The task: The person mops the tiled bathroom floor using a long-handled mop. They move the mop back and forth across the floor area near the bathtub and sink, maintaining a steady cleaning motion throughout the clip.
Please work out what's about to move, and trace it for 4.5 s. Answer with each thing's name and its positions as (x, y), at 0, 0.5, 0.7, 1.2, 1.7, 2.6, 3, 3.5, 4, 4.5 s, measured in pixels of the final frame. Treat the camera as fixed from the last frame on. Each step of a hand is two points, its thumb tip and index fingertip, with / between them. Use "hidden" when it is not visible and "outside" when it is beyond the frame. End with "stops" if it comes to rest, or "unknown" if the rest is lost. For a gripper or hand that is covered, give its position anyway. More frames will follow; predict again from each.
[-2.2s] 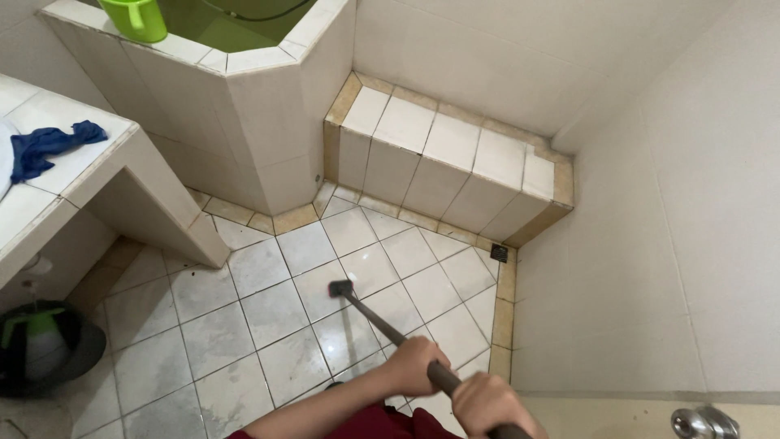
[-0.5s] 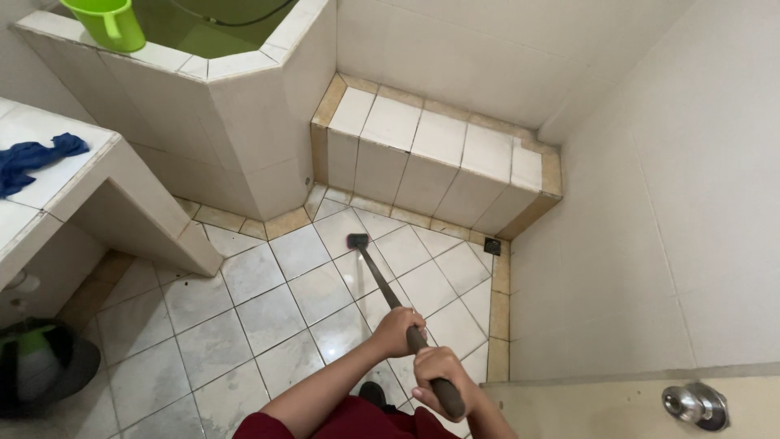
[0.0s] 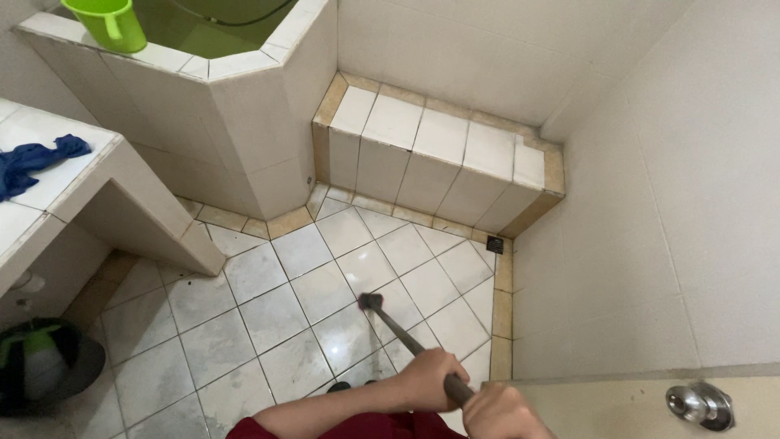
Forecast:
long-handled scrub mop: (409, 344) (409, 315) (409, 306) (409, 350) (396, 312) (382, 339) (373, 319) (366, 299) (395, 336) (390, 291)
left hand: (462, 394)/(443, 392) (458, 354)/(430, 359) (440, 342)/(423, 344) (461, 410)/(457, 417) (446, 348)/(433, 356) (444, 386)/(420, 390) (430, 353)/(406, 363) (409, 333)/(396, 340) (456, 373)/(428, 378) (422, 326)/(412, 332)
right hand: (508, 412)/(497, 426) (435, 407)/(463, 416) (415, 397)/(443, 405) (498, 417)/outside (433, 412)/(460, 414) outside/(489, 430) (424, 419)/(458, 412) (402, 385)/(428, 390) (442, 433)/(478, 435) (403, 361)/(420, 376)

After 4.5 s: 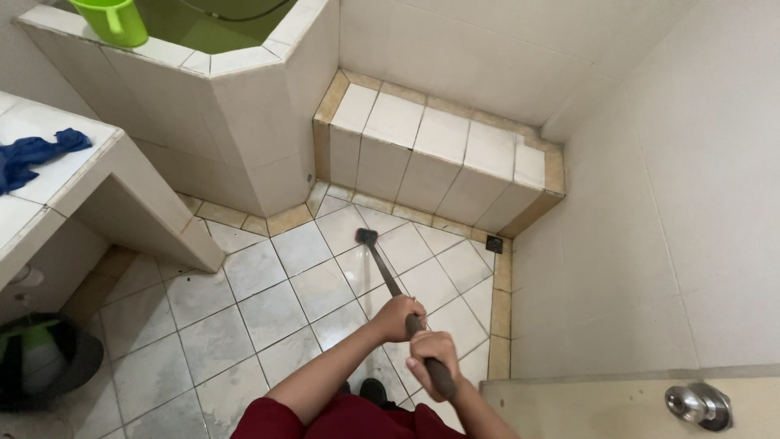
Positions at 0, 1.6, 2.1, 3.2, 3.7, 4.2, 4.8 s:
long-handled scrub mop: (394, 289) (436, 318) (448, 340) (427, 330) (411, 293) (398, 344) (378, 300)
left hand: (424, 325)/(414, 331) (461, 364)/(463, 373) (479, 390)/(468, 389) (472, 377)/(453, 382) (437, 331)/(425, 336) (454, 392)/(443, 393) (422, 333)/(410, 343)
right hand: (407, 359)/(423, 375) (438, 402)/(474, 417) outside (465, 433)/outside (406, 378)/(433, 390) outside/(495, 432) (407, 397)/(436, 402)

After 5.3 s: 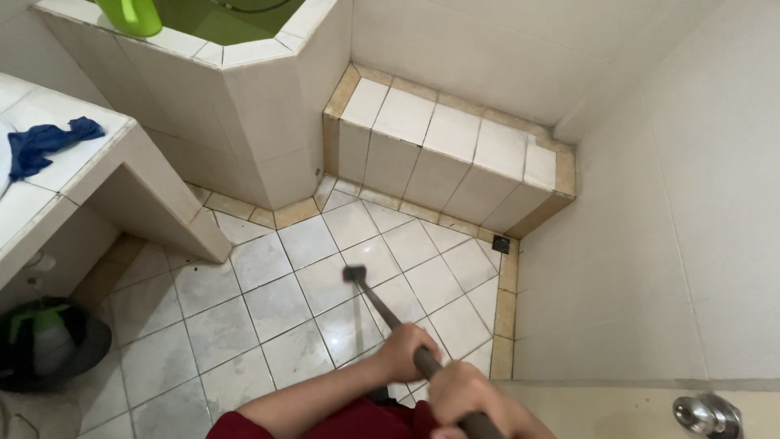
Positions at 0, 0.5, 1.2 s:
long-handled scrub mop: (391, 320) (400, 332) (386, 296)
left hand: (435, 363)/(434, 368) (461, 371)/(431, 376) (421, 335)/(405, 341)
right hand: (436, 438)/(465, 429) outside/(499, 438) (397, 402)/(432, 401)

